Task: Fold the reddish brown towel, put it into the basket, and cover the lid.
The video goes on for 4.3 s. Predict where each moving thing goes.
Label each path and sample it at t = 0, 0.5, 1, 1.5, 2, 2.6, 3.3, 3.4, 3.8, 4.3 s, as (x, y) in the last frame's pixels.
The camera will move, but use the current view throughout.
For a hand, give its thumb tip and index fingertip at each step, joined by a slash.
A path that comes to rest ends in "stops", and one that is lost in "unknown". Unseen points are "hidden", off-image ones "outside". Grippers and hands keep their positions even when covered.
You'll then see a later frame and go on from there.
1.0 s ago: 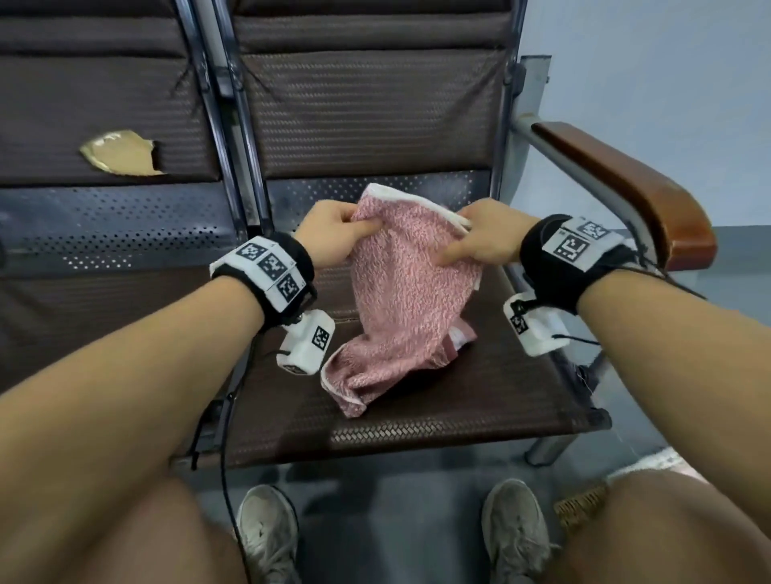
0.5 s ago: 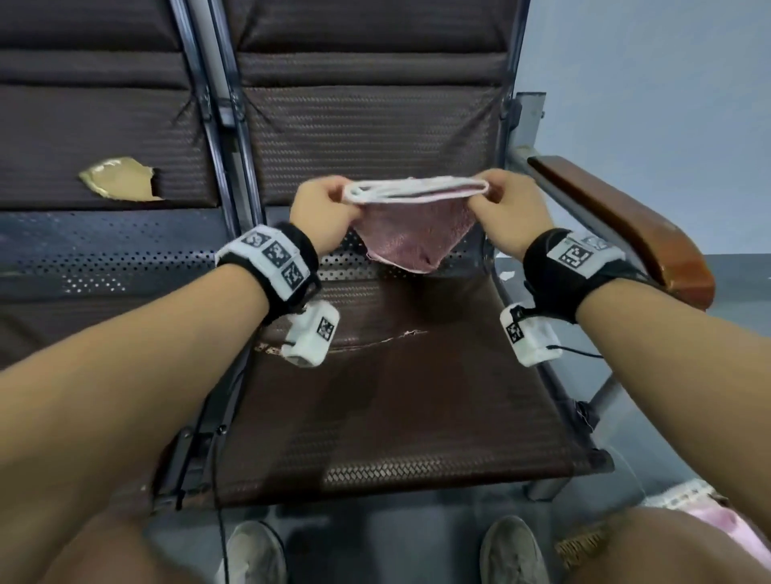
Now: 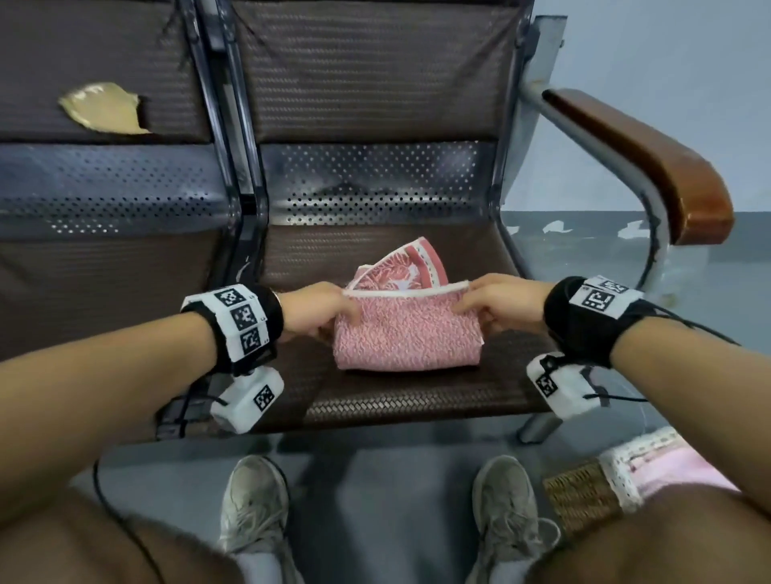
reddish brown towel with white trim: (407, 319) (393, 282) (400, 286) (406, 307) (466, 309) outside outside outside outside outside
left hand: (358, 322)/(362, 323) (353, 278)/(344, 285) (368, 308)/(365, 300) (368, 297)/(362, 273) (463, 277)/(452, 252) outside outside outside (751, 428)/(700, 417) outside
right hand: (450, 310)/(440, 316) (416, 263)/(420, 237) (430, 298)/(431, 296) (433, 295)/(452, 304) (463, 311)/(470, 277) outside outside outside outside outside

